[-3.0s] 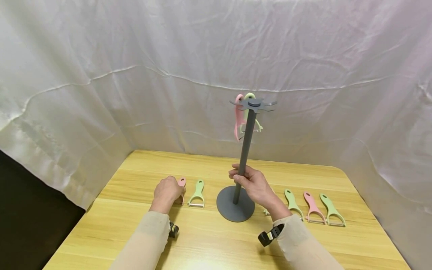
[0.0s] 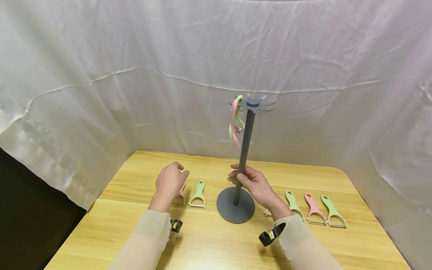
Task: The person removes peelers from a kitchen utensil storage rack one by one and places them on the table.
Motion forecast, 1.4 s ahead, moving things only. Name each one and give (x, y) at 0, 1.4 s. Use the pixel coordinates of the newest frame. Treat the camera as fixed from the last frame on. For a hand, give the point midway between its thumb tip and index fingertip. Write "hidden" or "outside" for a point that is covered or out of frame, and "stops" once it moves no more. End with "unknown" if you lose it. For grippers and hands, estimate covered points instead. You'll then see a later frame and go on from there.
left hand: (186, 169) (218, 139)

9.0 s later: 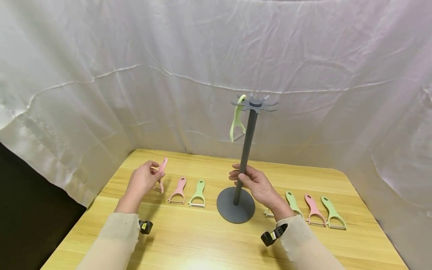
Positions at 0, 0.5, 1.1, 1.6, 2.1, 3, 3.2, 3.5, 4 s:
pink peeler: (161, 174) (159, 181) (159, 186) (162, 187) (164, 187) (165, 187) (165, 187) stops
left hand: (163, 168) (160, 175) (161, 181) (164, 183) (166, 183) (166, 182) (166, 181) (167, 176) (180, 162)

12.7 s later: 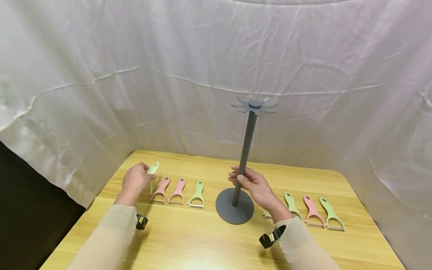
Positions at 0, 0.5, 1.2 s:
light green peeler: (151, 176) (145, 184) (146, 185)
left hand: (153, 173) (147, 181) (149, 184)

